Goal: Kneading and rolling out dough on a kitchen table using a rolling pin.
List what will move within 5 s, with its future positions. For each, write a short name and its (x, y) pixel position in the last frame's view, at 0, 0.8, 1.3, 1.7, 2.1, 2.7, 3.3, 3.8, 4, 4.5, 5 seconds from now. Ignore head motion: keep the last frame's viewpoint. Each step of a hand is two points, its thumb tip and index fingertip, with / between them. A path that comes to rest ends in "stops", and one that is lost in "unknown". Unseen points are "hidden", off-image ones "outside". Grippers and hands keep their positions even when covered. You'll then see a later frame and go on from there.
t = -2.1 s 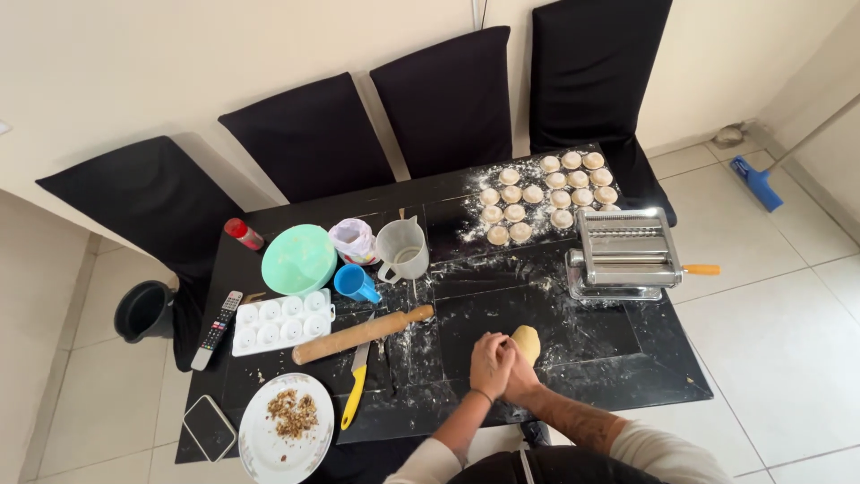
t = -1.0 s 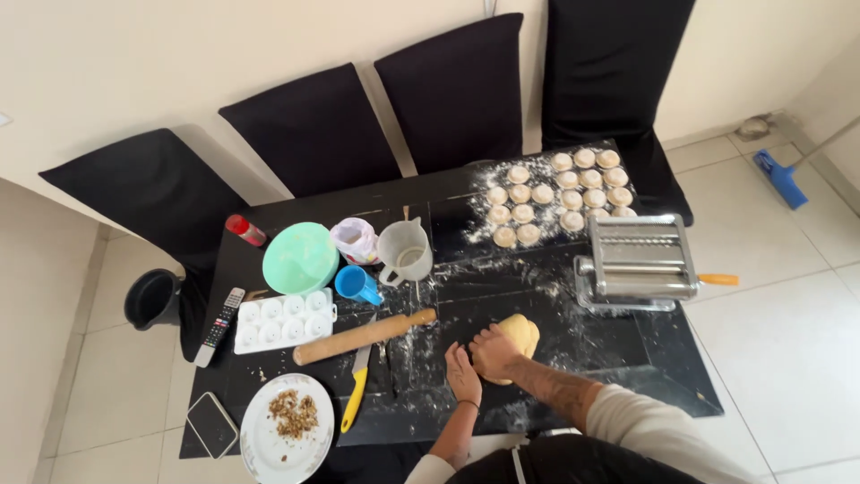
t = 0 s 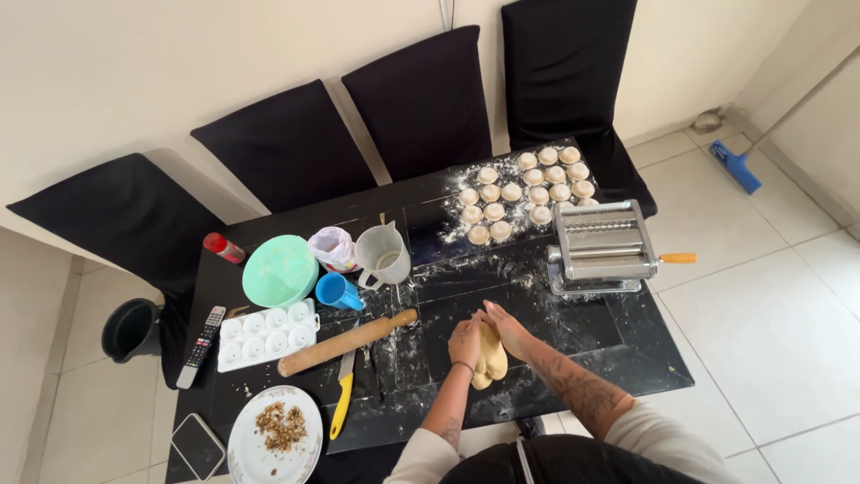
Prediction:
lump of yellow dough: (488, 355) (488, 353) (489, 356) (494, 362) (504, 361) (499, 362) (491, 346) (501, 353) (502, 355) (502, 369) (483, 340)
left hand: (477, 314)/(476, 323) (489, 309)/(472, 294) (490, 315)/(477, 299) (481, 321)/(482, 336) (486, 334)/(478, 326) (481, 329)/(480, 319) (479, 307)/(478, 311) (471, 339)/(479, 348) (471, 352)/(477, 353) (458, 344)/(452, 335) (468, 320)/(465, 319)
right hand: (490, 303)/(481, 301) (486, 294)/(489, 296) (492, 303)/(495, 306) (479, 298)/(484, 291) (479, 366)/(481, 353) (471, 354)/(468, 339) (468, 341)/(468, 333) (477, 355)/(477, 348) (474, 362)/(471, 351) (467, 345)/(466, 330) (481, 308)/(491, 293)

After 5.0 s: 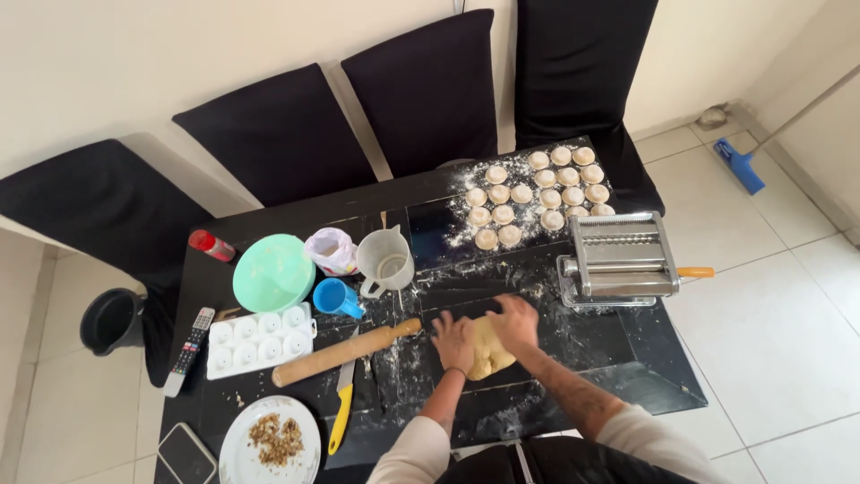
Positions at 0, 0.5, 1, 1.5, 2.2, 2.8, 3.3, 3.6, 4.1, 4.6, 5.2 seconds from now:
lump of yellow dough: (488, 346) (502, 346) (499, 363) (499, 376) (513, 369) (495, 347) (506, 362) (515, 356) (511, 368) (503, 345) (513, 375)
left hand: (473, 324)/(468, 321) (503, 350)/(476, 334) (475, 335)/(461, 326) (487, 328)/(477, 314) (514, 342)/(515, 330) (486, 297)/(476, 284) (509, 339)/(502, 328) (512, 357)/(506, 339) (502, 352)/(496, 334) (489, 306)/(472, 287) (503, 378)/(496, 360)
right hand: (487, 313)/(497, 296) (504, 338)/(519, 318) (487, 340)/(484, 322) (484, 365)/(484, 346) (484, 328)/(484, 306) (468, 336)/(472, 319) (470, 348)/(471, 337) (469, 342)/(469, 325) (467, 327)/(463, 306) (468, 335)/(466, 319) (473, 396)/(469, 384)

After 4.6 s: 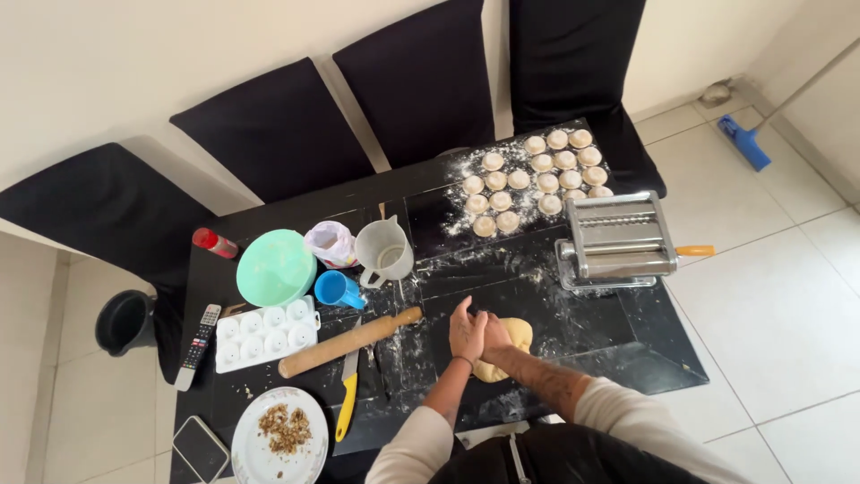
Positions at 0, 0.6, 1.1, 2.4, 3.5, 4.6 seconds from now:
lump of yellow dough: (501, 348) (512, 380) (506, 377) (493, 352) (507, 372) (493, 367)
left hand: (485, 310)/(467, 292) (502, 385)/(494, 366) (490, 375)/(481, 354) (502, 343)/(480, 332) (490, 326)/(492, 324) (471, 323)/(476, 321)
right hand: (466, 340)/(463, 323) (474, 402)/(469, 390) (468, 392)/(461, 374) (497, 332)/(508, 321) (499, 309)/(508, 304) (476, 321)/(476, 325)

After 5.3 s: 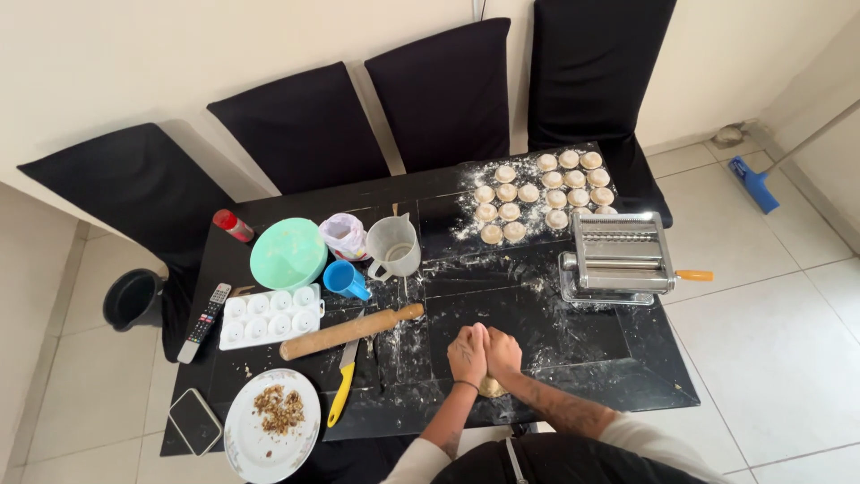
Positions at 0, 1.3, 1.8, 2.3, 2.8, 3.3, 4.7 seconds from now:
lump of yellow dough: (490, 370) (502, 350) (506, 354) (496, 340) (508, 354) (497, 359) (502, 344)
left hand: (478, 323)/(478, 332) (506, 311)/(497, 312) (504, 329)/(501, 319) (509, 300)/(496, 279) (504, 326)/(499, 333) (516, 343)/(506, 335) (523, 325)/(516, 325)
right hand: (479, 326)/(485, 341) (488, 329)/(491, 308) (511, 319)/(507, 313) (512, 315)/(515, 313) (497, 306)/(498, 309) (501, 313)/(502, 313) (539, 312)/(531, 323)

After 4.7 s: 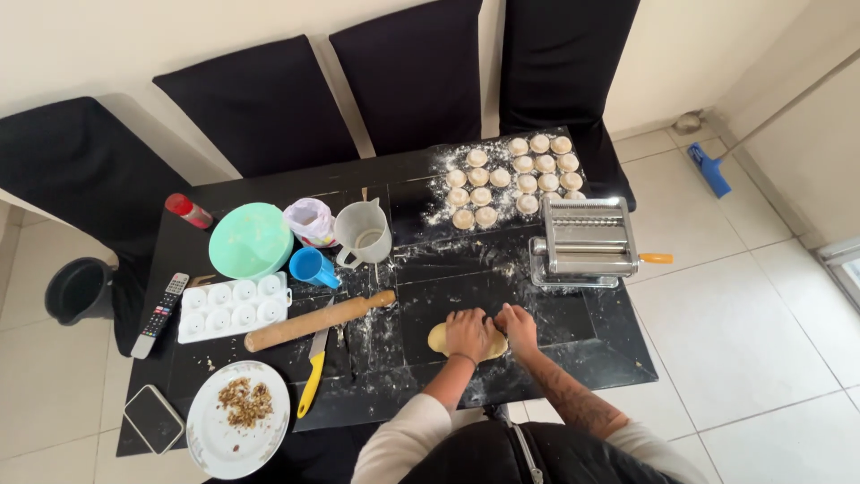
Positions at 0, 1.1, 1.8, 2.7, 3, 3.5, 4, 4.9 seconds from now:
lump of yellow dough: (468, 339) (453, 348) (468, 360) (475, 348) (481, 359) (469, 321) (461, 350) (484, 361)
left hand: (489, 319)/(482, 320) (444, 286)/(435, 279) (429, 317)/(426, 307) (486, 324)/(485, 314) (480, 339)/(481, 324) (462, 288)/(451, 269) (433, 312)/(460, 325) (476, 330)/(466, 315)
right hand: (505, 305)/(497, 316) (456, 353)/(477, 350) (425, 302)/(427, 300) (444, 322)/(436, 306) (439, 296)/(431, 274) (437, 315)/(428, 286) (439, 327)/(446, 329) (456, 363)/(451, 335)

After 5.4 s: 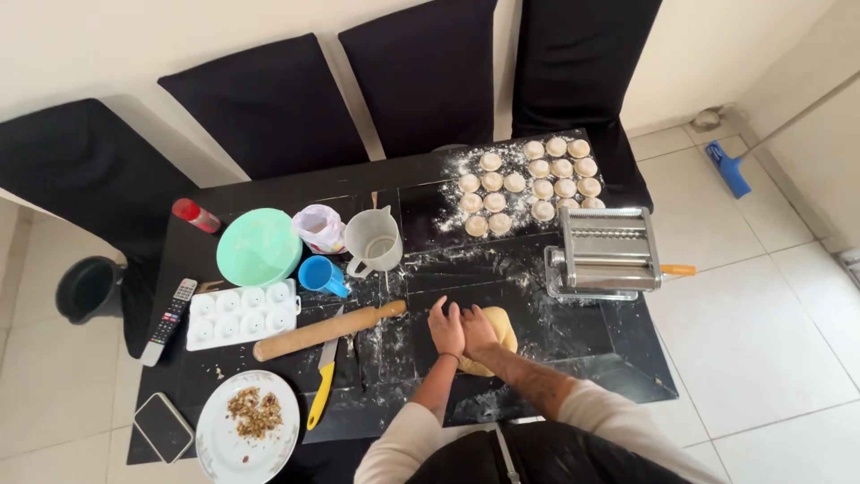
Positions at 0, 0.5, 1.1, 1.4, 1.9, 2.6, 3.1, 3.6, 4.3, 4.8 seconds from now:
lump of yellow dough: (484, 342) (485, 354) (498, 361) (493, 360) (482, 358) (487, 355) (492, 365) (469, 340) (468, 356) (464, 346)
left hand: (457, 302)/(442, 293) (473, 329)/(476, 325) (501, 360)/(499, 341) (492, 360)/(490, 342) (473, 319)/(469, 302) (469, 333)/(473, 333) (476, 363)/(474, 351) (440, 304)/(417, 293) (448, 348)/(429, 337) (466, 307)/(448, 304)
right hand: (452, 340)/(447, 315) (475, 313)/(475, 306) (467, 362)/(467, 348) (464, 365)/(465, 343) (455, 330)/(457, 311) (470, 353)/(468, 336) (473, 372)/(470, 359) (445, 311)/(442, 287) (455, 349)/(482, 326) (465, 344)/(476, 320)

